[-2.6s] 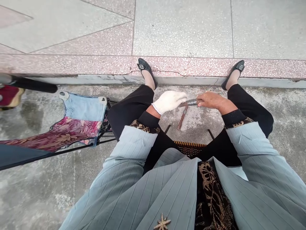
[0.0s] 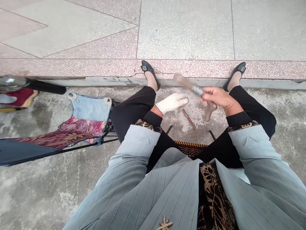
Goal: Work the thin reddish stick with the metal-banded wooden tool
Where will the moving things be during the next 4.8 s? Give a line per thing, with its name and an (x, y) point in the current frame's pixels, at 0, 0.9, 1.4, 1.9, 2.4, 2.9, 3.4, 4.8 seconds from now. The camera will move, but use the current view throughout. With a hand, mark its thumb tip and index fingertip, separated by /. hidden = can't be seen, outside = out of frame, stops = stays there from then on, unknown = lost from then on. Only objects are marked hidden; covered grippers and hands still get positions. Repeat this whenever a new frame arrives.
metal-banded wooden tool: (199, 92) (197, 123) (203, 91) (197, 93) (200, 103) (204, 83) (198, 92) (200, 103)
thin reddish stick: hidden (189, 115) (195, 113) (194, 112) (193, 111) (193, 108) (191, 107) (186, 106)
right hand: (199, 100)/(198, 100) (201, 123)/(200, 123) (204, 95)/(206, 96) (197, 101)/(197, 103) (204, 106)/(205, 106) (200, 85)/(202, 89) (200, 98)/(199, 99) (204, 105)/(205, 106)

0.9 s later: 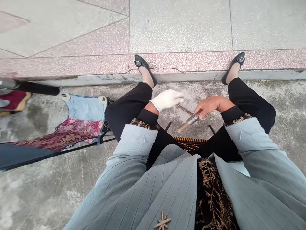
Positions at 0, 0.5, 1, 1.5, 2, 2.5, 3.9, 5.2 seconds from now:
metal-banded wooden tool: (195, 118) (200, 86) (194, 88) (198, 98) (201, 77) (195, 86) (198, 98) (199, 92)
thin reddish stick: (186, 111) (193, 109) (191, 108) (190, 107) (191, 103) (189, 102) (183, 102) (176, 101)
right hand: (199, 118)/(199, 118) (202, 90)/(203, 90) (193, 96)/(194, 98) (202, 101)/(202, 101) (196, 79)/(199, 83) (196, 93)/(196, 94) (202, 100)/(202, 101) (204, 97)/(205, 97)

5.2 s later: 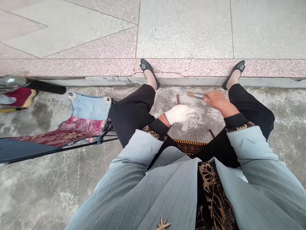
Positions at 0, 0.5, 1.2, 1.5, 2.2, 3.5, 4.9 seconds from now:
metal-banded wooden tool: (201, 96) (196, 103) (194, 119) (203, 87) (196, 97) (200, 95) (194, 117)
thin reddish stick: (178, 103) (180, 109) (181, 118) (179, 112) (183, 117) (185, 117) (180, 120)
left hand: (193, 113)/(191, 115) (190, 106)/(188, 109) (186, 109)/(185, 112) (192, 112)/(190, 115) (188, 105)/(187, 110) (191, 110)/(188, 114) (186, 105)/(185, 108)
right hand: (206, 101)/(206, 101) (200, 110)/(201, 110) (198, 121)/(197, 122) (200, 90)/(203, 93) (196, 104)/(195, 105) (200, 98)/(202, 99) (197, 120)/(197, 120)

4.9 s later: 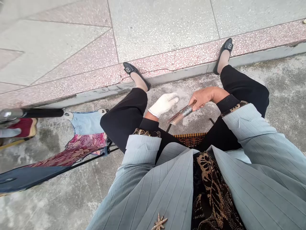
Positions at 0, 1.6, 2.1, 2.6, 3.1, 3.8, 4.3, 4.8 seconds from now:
metal-banded wooden tool: (189, 109) (190, 93) (187, 86) (192, 107) (195, 70) (188, 77) (192, 92) (190, 87)
right hand: (192, 111)/(193, 111) (193, 96)/(195, 95) (188, 90)/(191, 92) (196, 107)/(197, 107) (194, 74)/(196, 76) (187, 87)/(188, 87) (196, 95)/(195, 93) (192, 93)/(192, 93)

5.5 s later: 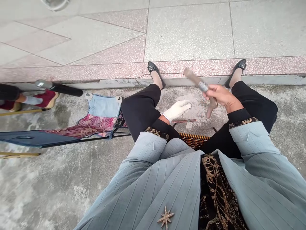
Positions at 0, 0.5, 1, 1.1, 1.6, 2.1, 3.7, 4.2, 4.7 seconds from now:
metal-banded wooden tool: (205, 88) (202, 96) (203, 92) (210, 79) (202, 109) (207, 89) (198, 110) (204, 98) (203, 90)
left hand: (192, 105)/(192, 109) (192, 112)/(191, 113) (194, 104)/(192, 108) (196, 107)/(193, 112) (191, 108)/(191, 111) (192, 108)/(191, 112) (190, 102)/(188, 106) stops
right hand: (204, 95)/(202, 94) (205, 99)/(205, 98) (201, 97)/(197, 96) (206, 83)/(204, 85) (207, 109)/(205, 109) (207, 91)/(208, 93) (201, 114)/(197, 113) (206, 101)/(206, 101) (202, 95)/(199, 94)

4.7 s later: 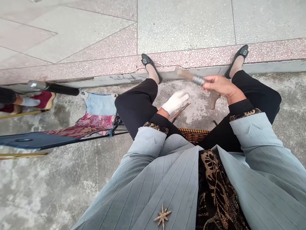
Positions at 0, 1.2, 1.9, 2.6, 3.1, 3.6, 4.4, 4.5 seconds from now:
metal-banded wooden tool: (201, 82) (207, 78) (203, 84) (203, 106) (207, 78) (201, 103) (204, 92) (204, 98)
thin reddish stick: (181, 111) (179, 116) (178, 111) (178, 111) (175, 118) (181, 109) (189, 111) (190, 110)
left hand: (189, 95)/(188, 101) (193, 102)/(191, 106) (187, 95)/(188, 99) (186, 94)/(186, 98) (195, 105)/(192, 108) (187, 92)/(187, 97) (194, 100)/(192, 104) (192, 97)/(191, 101)
right hand: (200, 88)/(197, 86) (207, 81)/(208, 83) (203, 91)/(199, 89) (207, 109)/(204, 109) (208, 82)/(208, 83) (201, 102)/(200, 101) (207, 95)/(207, 94) (208, 100)/(206, 99)

